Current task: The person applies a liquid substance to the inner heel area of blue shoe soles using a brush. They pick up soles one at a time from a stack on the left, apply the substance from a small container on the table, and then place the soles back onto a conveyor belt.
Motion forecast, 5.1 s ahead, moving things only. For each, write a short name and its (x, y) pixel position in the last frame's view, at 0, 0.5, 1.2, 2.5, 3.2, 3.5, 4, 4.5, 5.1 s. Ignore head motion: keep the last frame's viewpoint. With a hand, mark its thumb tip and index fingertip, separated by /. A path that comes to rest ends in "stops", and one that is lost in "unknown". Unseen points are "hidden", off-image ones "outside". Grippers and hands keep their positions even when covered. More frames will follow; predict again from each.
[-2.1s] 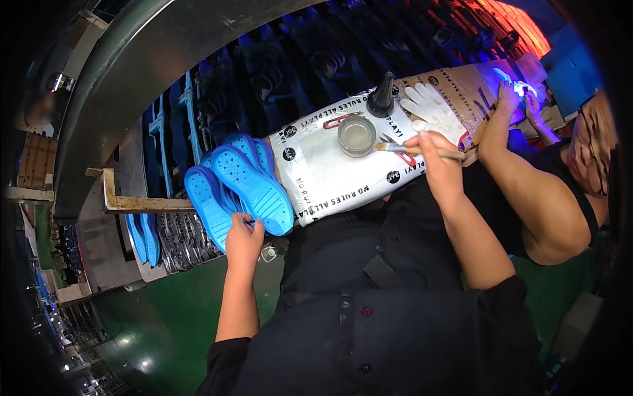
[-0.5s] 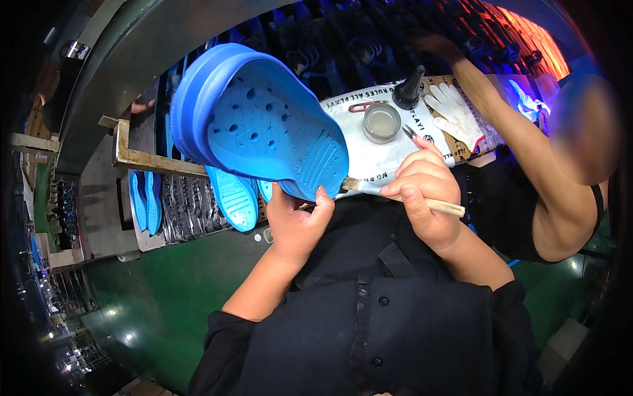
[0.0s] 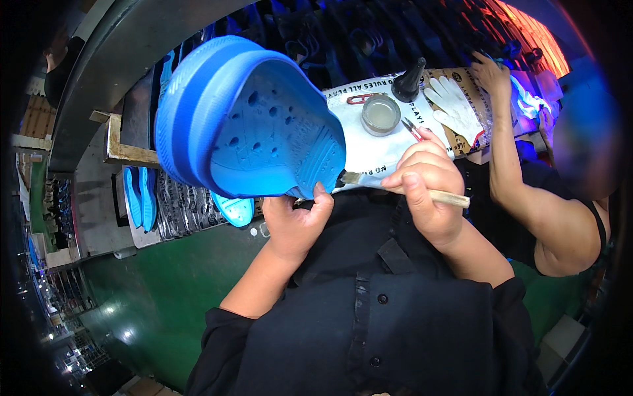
wooden-handled brush: (404, 189) (400, 195) (404, 195) (417, 188) (411, 199) (433, 192) (456, 178) (486, 174) (474, 165)
blue shoe sole: (259, 127) (258, 129) (256, 154) (252, 155) (254, 132) (255, 192) (237, 117) outside hidden
left hand: (320, 188)/(304, 173) (324, 190)/(308, 173) (323, 192)/(315, 176) (322, 191)/(299, 164) (324, 192)/(310, 173) (322, 193)/(310, 171) (310, 180)/(266, 135) unknown
right hand: (399, 177)/(396, 189) (387, 187)/(388, 190) (392, 191)/(395, 193) (412, 170)/(406, 186) (406, 187)/(401, 196) (433, 173)/(425, 188) (466, 160)/(444, 174) (498, 159)/(477, 169) (485, 150)/(465, 160)

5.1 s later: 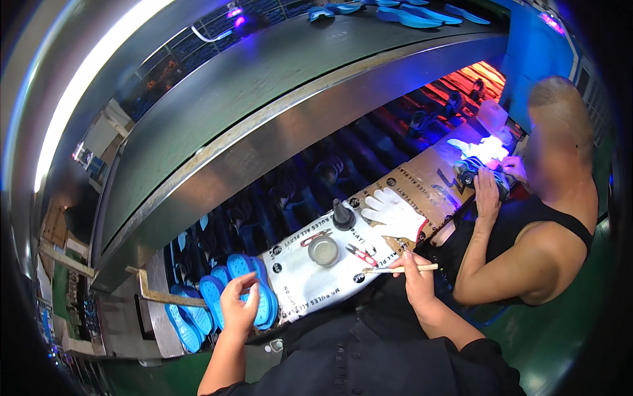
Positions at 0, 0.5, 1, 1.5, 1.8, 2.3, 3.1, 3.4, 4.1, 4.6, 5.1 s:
wooden-handled brush: (401, 269) (389, 266) (343, 247) (347, 245) (352, 249) (318, 310) (320, 310) (320, 312) (328, 317) (362, 288) (395, 281)
blue shoe sole: (214, 300) (229, 304) (227, 308) (225, 300) (226, 280) (228, 275) (230, 279) (224, 283) (256, 296) (226, 280) (389, 47)
left hand: (255, 287)/(253, 277) (229, 325)/(219, 318) (224, 325)/(221, 318) (236, 322)/(235, 313) (259, 304)/(245, 294) (276, 308)/(259, 295) (277, 311)/(266, 304) (276, 312)/(261, 302) (277, 314)/(264, 305) (252, 317)/(240, 289) (344, 74)/(355, 78)
right hand: (407, 253)/(393, 268) (398, 249)/(386, 263) (334, 243)/(338, 246) (339, 236)/(341, 244) (355, 233)/(346, 246) (310, 304)/(313, 309) (311, 307)/(315, 309) (311, 307)/(317, 311) (305, 309)/(314, 313) (353, 276)/(350, 288) (395, 269)/(387, 280)

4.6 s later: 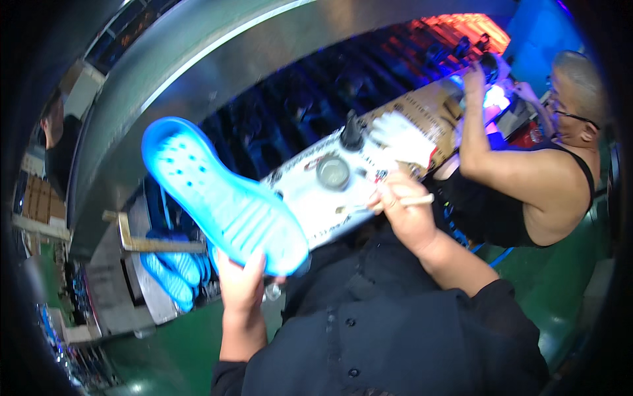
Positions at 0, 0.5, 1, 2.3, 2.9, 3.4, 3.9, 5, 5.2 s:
wooden-handled brush: (392, 203) (423, 197) (414, 196) (360, 226) (353, 233) (354, 238) (360, 232) (391, 209) (404, 203)
blue shoe sole: (228, 200) outside outside hidden hidden hidden hidden hidden hidden
blue shoe sole: (248, 242) (248, 242) (248, 242) (240, 189) (245, 192) (227, 216) (228, 226) (212, 184) (267, 169)
left hand: (261, 251)/(241, 218) outside (257, 222)/(244, 203) (292, 234)/(277, 219) (299, 239)/(287, 228) (297, 239)/(280, 224) (297, 239)/(279, 225) (275, 234)/(250, 213) (283, 251)/(279, 207)
right hand: (382, 188)/(376, 204) (423, 181)/(412, 197) (414, 180)/(403, 193) (350, 217)/(352, 227) (339, 229)/(347, 235) (340, 241)/(346, 239) (347, 226)/(351, 235) (388, 193)/(384, 210) (404, 187)/(396, 203)

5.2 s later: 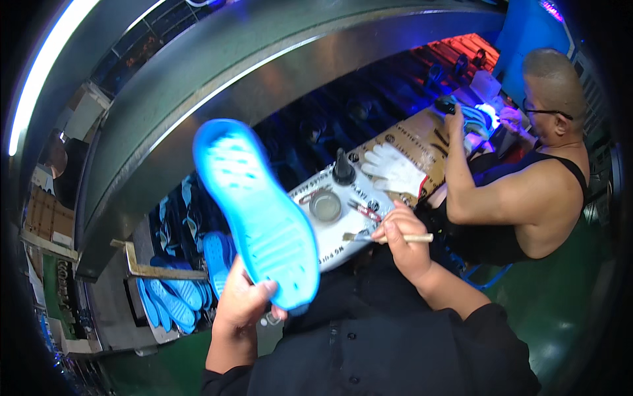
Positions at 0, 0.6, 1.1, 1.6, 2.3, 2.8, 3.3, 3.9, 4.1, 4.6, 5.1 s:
wooden-handled brush: (388, 238) (411, 227) (389, 231) (378, 235) (353, 260) (353, 260) (345, 270) (350, 269) (343, 265) stops
blue shoe sole: (259, 216) outside hidden hidden hidden hidden hidden hidden hidden hidden hidden
blue shoe sole: (218, 260) (218, 260) (218, 260) (221, 267) (240, 231) (238, 231) (238, 232) (223, 239) (226, 237) (226, 239) (221, 240)
left hand: (275, 282)/(274, 243) (298, 90)/(306, 81) (220, 298)/(204, 295) (227, 290)/(226, 291) (287, 266)/(266, 251) (288, 268)/(266, 251) (288, 269)/(263, 250) (282, 267)/(255, 250) (282, 266)/(252, 249) (278, 264)/(249, 247) (284, 270)/(260, 253)
right hand: (388, 223)/(381, 237) (414, 213)/(405, 227) (391, 213)/(383, 229) (381, 216)/(374, 234) (345, 249)/(346, 260) (340, 253)/(345, 261) (333, 268)/(338, 268) (338, 264)/(341, 270) (334, 259)/(336, 267) (338, 255)/(340, 267) (332, 265)/(337, 269)

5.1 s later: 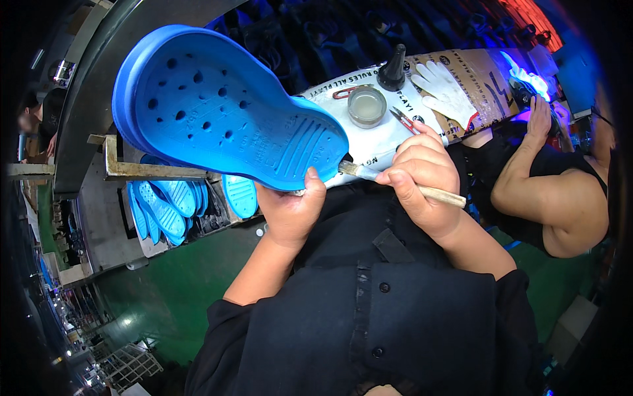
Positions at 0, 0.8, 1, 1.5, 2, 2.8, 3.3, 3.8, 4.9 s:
wooden-handled brush: (402, 184) (444, 170) (459, 167) (473, 165) (463, 164) (427, 113) (397, 102) (415, 99) (402, 165)
blue shoe sole: (232, 114) (240, 90) (347, 48) hidden hidden hidden hidden hidden hidden
blue shoe sole: (267, 160) (267, 160) (267, 160) (267, 160) (267, 160) (270, 156) (271, 154) (263, 126) (260, 101)
left hand: (313, 174)/(283, 145) (293, 157)/(256, 126) (331, 177)/(315, 113) unknown
right hand: (390, 175)/(392, 182) (443, 154)/(434, 169) (458, 150)/(448, 165) (480, 149)/(466, 162) (464, 146)/(451, 161) (421, 96)/(416, 108) (382, 94)/(388, 102) (413, 83)/(402, 98) (388, 153)/(389, 164)

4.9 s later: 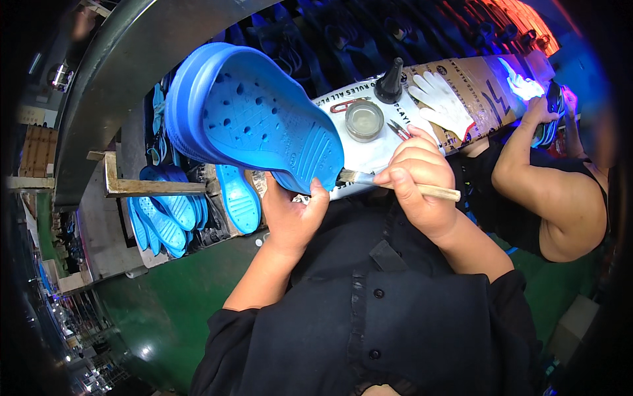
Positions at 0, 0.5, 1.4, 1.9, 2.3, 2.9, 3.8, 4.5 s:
wooden-handled brush: (400, 185) (394, 190) (398, 192) (420, 190) (449, 172) (462, 167) (427, 164) (411, 181)
blue shoe sole: (259, 121) (259, 124) (269, 140) (250, 118) (250, 107) hidden hidden hidden
blue shoe sole: (238, 197) (238, 197) (238, 197) (238, 197) (238, 197) (238, 197) (238, 177) (257, 125)
left hand: (316, 181)/(287, 154) (318, 185)/(294, 160) (324, 189)/(317, 170) (313, 180)/(290, 158) (300, 166)/(271, 133) unknown
right hand: (386, 174)/(387, 184) (379, 185)/(384, 187) (375, 186)/(387, 189) (404, 174)/(409, 183) (449, 147)/(436, 167) (469, 147)/(453, 165) (424, 146)/(414, 161) (405, 161)/(398, 179)

